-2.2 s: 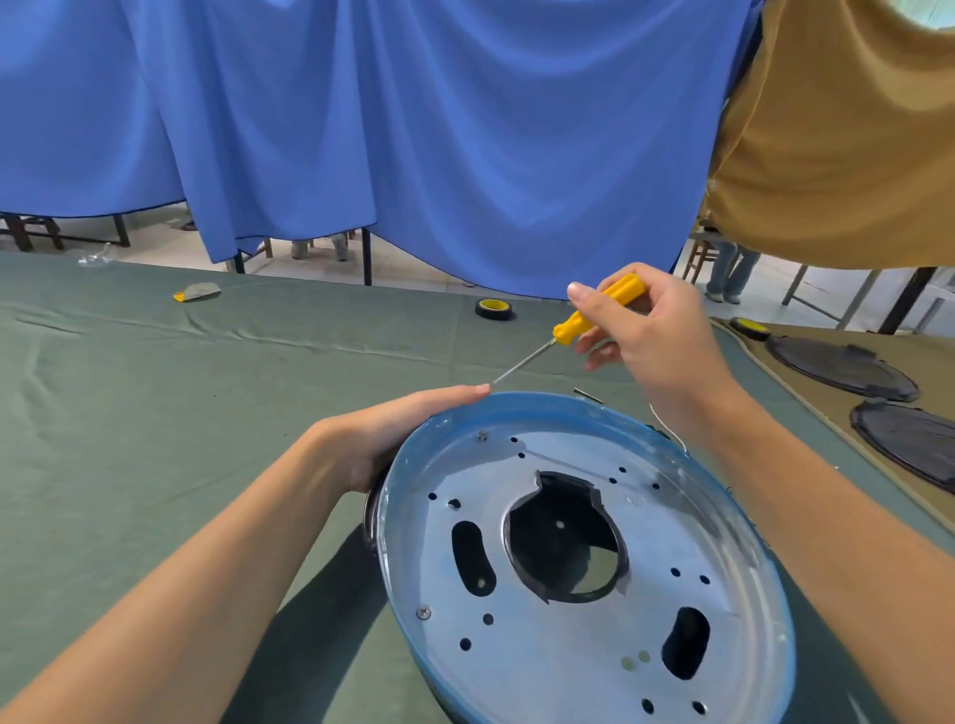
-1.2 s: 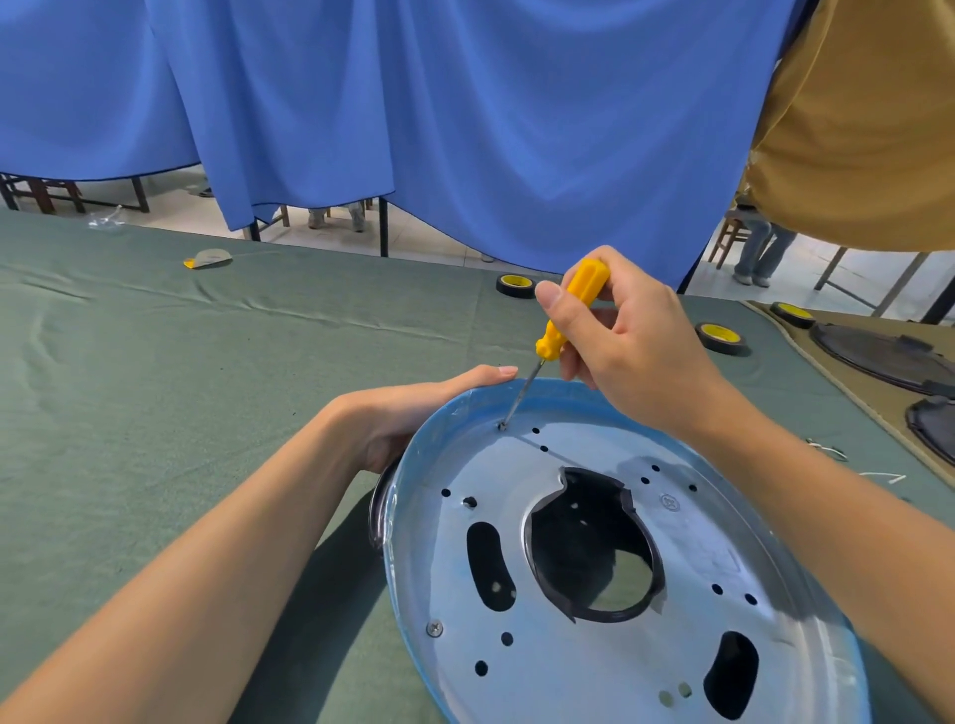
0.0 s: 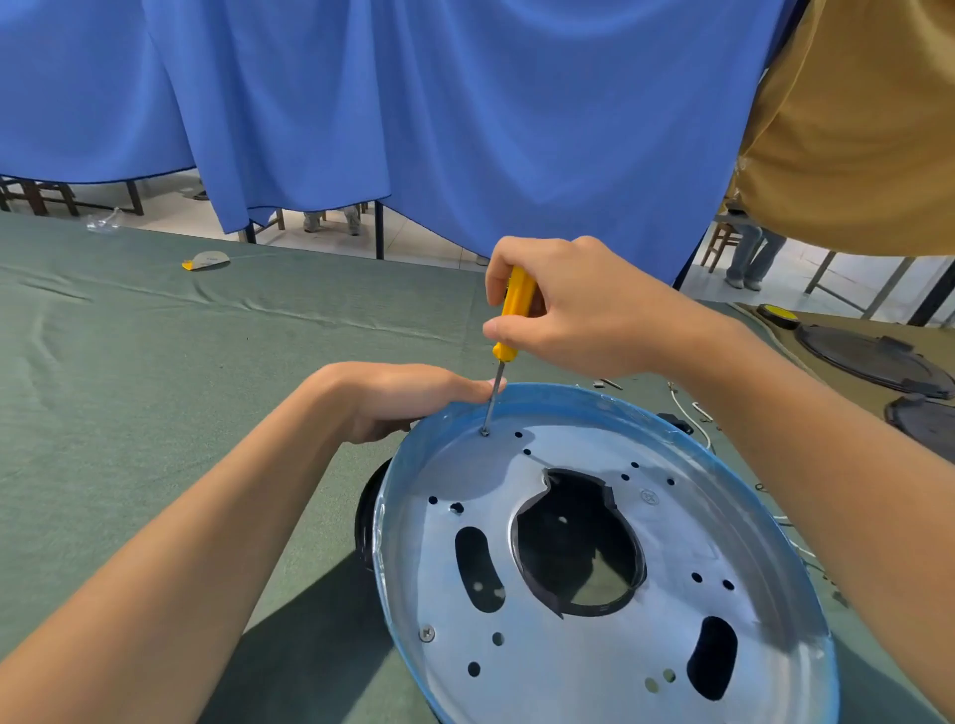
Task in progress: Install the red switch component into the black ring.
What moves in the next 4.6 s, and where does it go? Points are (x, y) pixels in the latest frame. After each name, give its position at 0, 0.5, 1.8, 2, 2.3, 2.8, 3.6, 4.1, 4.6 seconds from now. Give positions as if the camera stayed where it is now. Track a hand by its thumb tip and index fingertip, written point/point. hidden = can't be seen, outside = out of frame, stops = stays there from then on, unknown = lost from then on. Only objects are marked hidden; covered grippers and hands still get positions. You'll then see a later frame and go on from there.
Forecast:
yellow-handled screwdriver: (506, 345) (506, 354) (504, 363) (493, 351) (497, 354) (505, 353) (502, 354) (499, 363) (496, 359)
left hand: (508, 387)/(499, 434) (482, 397)/(488, 385) (507, 412)/(505, 406) (493, 410)/(506, 408) (502, 409)/(510, 416) (500, 405)/(516, 406) (505, 411)/(514, 407) (506, 413)/(507, 406) (496, 402)/(513, 400)
right hand: (478, 324)/(494, 310) (486, 318)/(503, 311) (453, 315)/(495, 316) (470, 349)/(482, 319) (453, 338)/(485, 314) (478, 335)/(490, 324) (461, 330)/(503, 329) (457, 328)/(504, 315) (474, 332)/(494, 323)

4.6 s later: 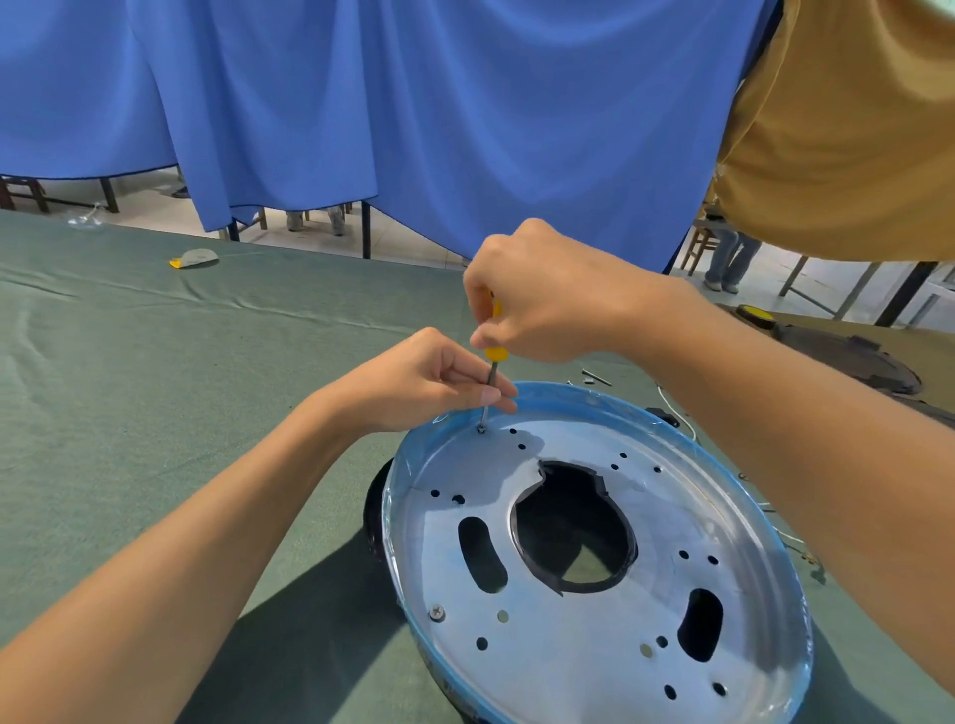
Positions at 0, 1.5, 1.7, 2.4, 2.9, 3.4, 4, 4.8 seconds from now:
yellow-handled screwdriver: (495, 354) (488, 341) (493, 345) (495, 349) (506, 344) (500, 345) (514, 348) (500, 359)
left hand: (495, 396)/(511, 394) (486, 392)/(504, 393) (500, 405)/(504, 399) (493, 399)/(506, 397) (507, 404)/(508, 398) (499, 397)/(509, 399) (504, 400)/(510, 407) (482, 427)/(488, 423)
right hand: (475, 328)/(495, 318) (482, 302)/(473, 260) (465, 306)/(490, 274) (469, 301)/(490, 285) (465, 306)/(514, 303) (461, 313)/(530, 307) (475, 301)/(546, 309) (483, 338)/(503, 349)

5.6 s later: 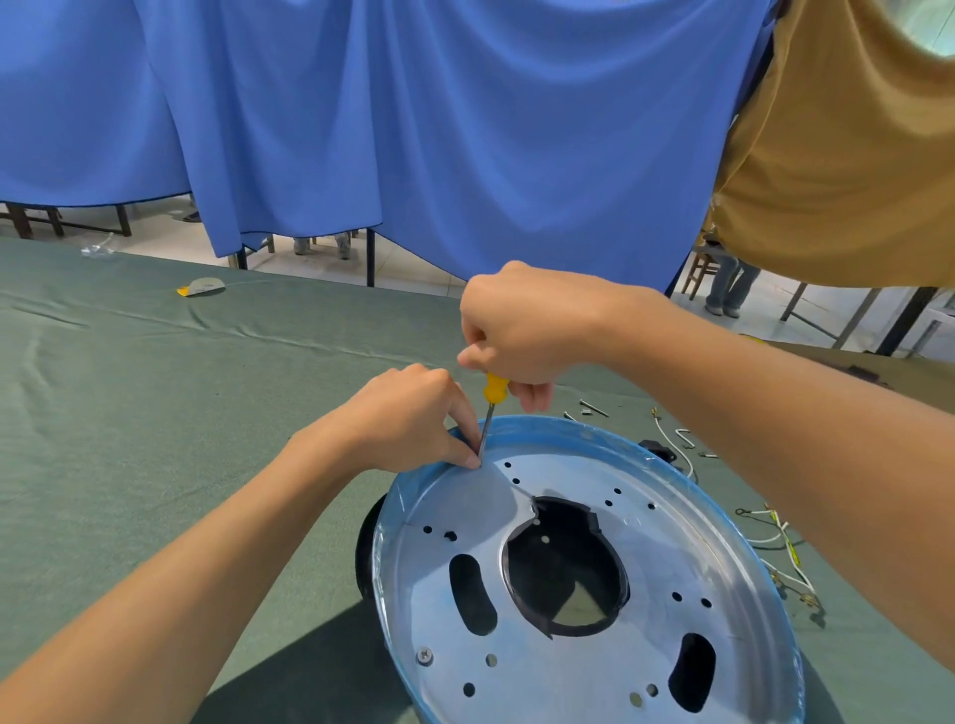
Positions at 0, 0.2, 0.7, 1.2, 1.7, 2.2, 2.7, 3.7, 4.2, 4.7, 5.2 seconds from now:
left hand: (482, 458)/(482, 456) (492, 461)/(475, 454) (495, 460)/(482, 455) (483, 455)/(470, 450) (474, 450)/(474, 452) (493, 454)/(474, 457) (485, 453)/(486, 455) (504, 433)/(489, 432) (495, 436)/(494, 437) (475, 426)/(484, 418) (488, 414)/(501, 452)
right hand: (463, 345)/(498, 352) (486, 383)/(474, 366) (473, 344)/(524, 364) (455, 344)/(510, 354) (460, 349)/(509, 359) (455, 371)/(477, 355) (458, 360)/(475, 353) (432, 348)/(473, 345) (444, 371)/(454, 351) (472, 387)/(481, 382) (465, 368)/(486, 385)

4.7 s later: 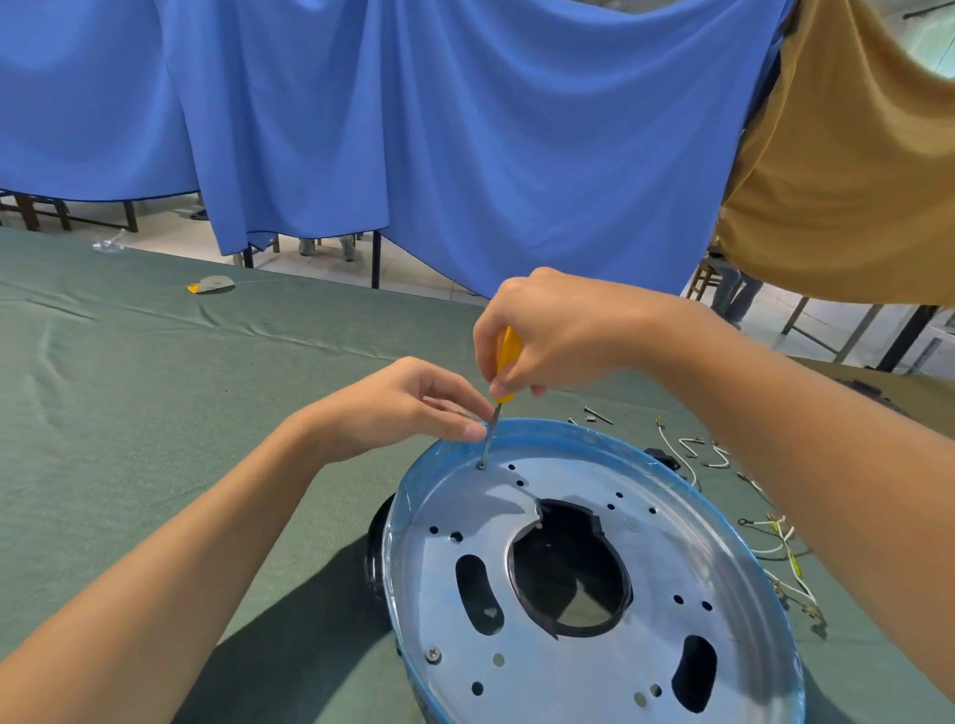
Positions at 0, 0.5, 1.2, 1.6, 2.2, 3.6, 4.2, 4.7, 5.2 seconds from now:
yellow-handled screwdriver: (506, 385) (496, 392) (500, 380) (495, 393) (510, 397) (500, 387) (494, 422) (508, 388) (495, 395)
left hand: (483, 429)/(492, 422) (497, 418)/(508, 456) (493, 427)/(494, 462) (496, 427)/(495, 461) (492, 428)/(497, 459) (488, 428)/(486, 458) (485, 428)/(481, 456) (492, 447)/(509, 434) (500, 448)/(506, 440)
right hand: (483, 390)/(492, 386) (475, 371)/(497, 389) (489, 396)/(484, 407) (466, 367)/(510, 380) (479, 380)/(538, 388) (481, 388)/(504, 379) (476, 405)/(512, 394) (497, 388)/(522, 394) (493, 406)/(480, 414)

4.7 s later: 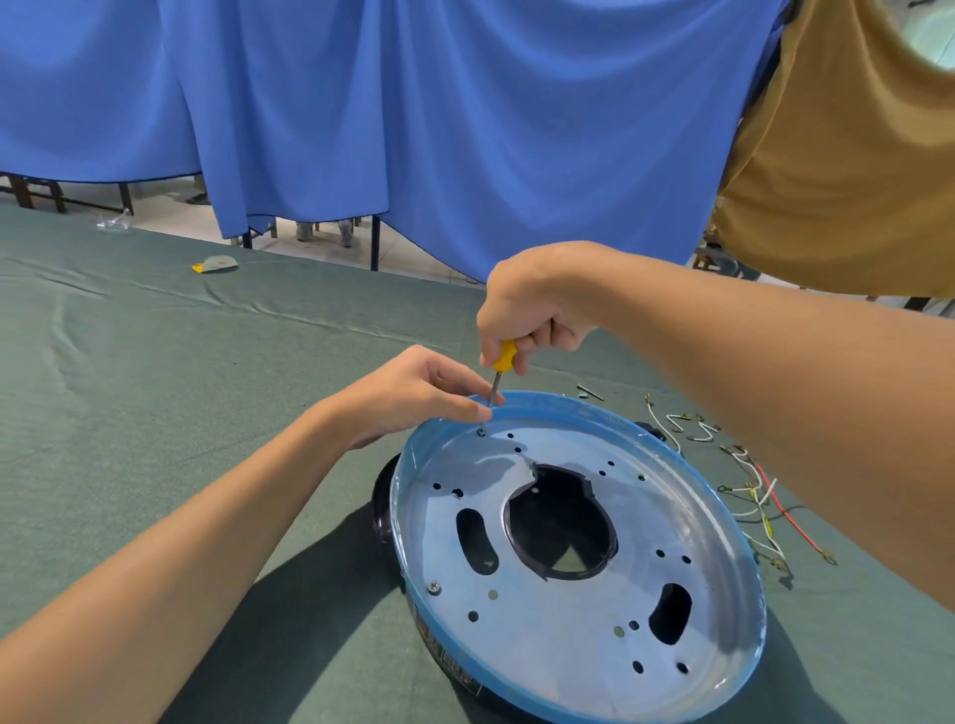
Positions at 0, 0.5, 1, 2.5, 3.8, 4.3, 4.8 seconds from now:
yellow-handled screwdriver: (504, 358) (492, 364) (497, 381) (503, 363) (498, 371) (501, 357) (498, 363)
left hand: (489, 414)/(504, 402) (496, 414)/(501, 407) (470, 419)/(497, 426) (473, 417)/(496, 425) (472, 418)/(487, 431) stops
right hand: (494, 358)/(517, 365) (490, 373)/(478, 381) (486, 365)/(505, 360) (493, 352)/(502, 362) (486, 398)/(468, 388) (500, 372)/(492, 371) (460, 346)/(509, 353)

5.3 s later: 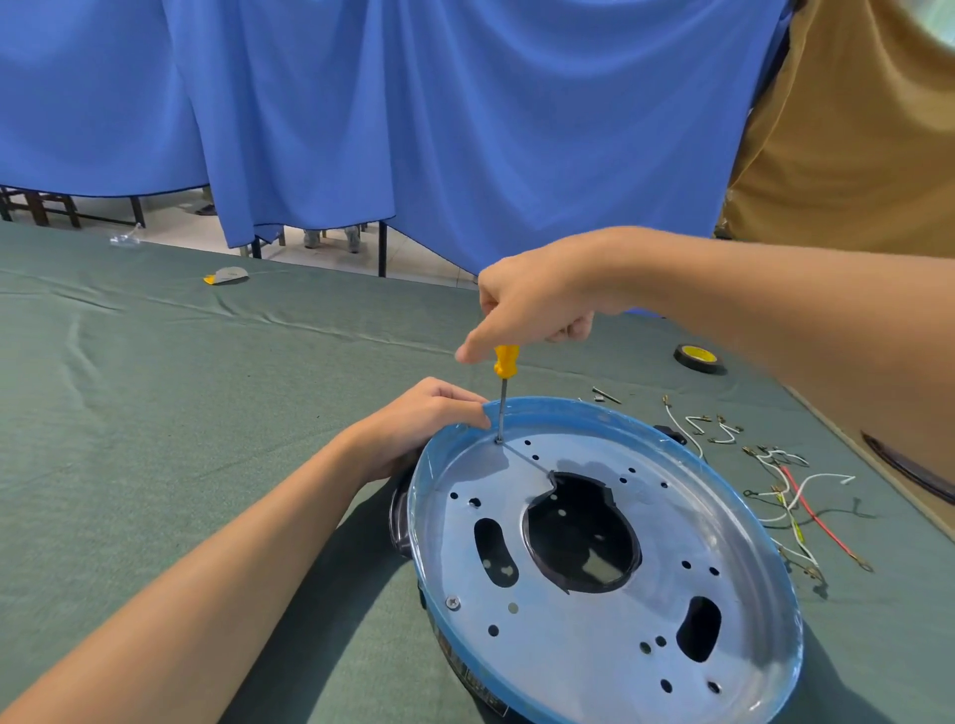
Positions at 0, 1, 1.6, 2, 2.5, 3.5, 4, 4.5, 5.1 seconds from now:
yellow-handled screwdriver: (506, 363) (499, 365) (523, 368) (531, 371) (512, 367) (582, 384) (571, 381) (558, 341) (591, 304)
left hand: (489, 426)/(508, 438) (491, 426)/(509, 442) (488, 427)/(507, 442) (487, 425)/(508, 441) (488, 426)/(502, 445) (504, 432)/(498, 429) (498, 429)/(493, 433) (504, 436)/(511, 435) (516, 429)/(485, 449)
right hand: (458, 353)/(514, 341) (473, 353)/(469, 313) (488, 357)/(517, 353) (514, 364)/(533, 374) (494, 362)/(501, 365) (554, 359)/(586, 376) (535, 371)/(561, 374) (535, 366)/(536, 319) (566, 291)/(589, 268)

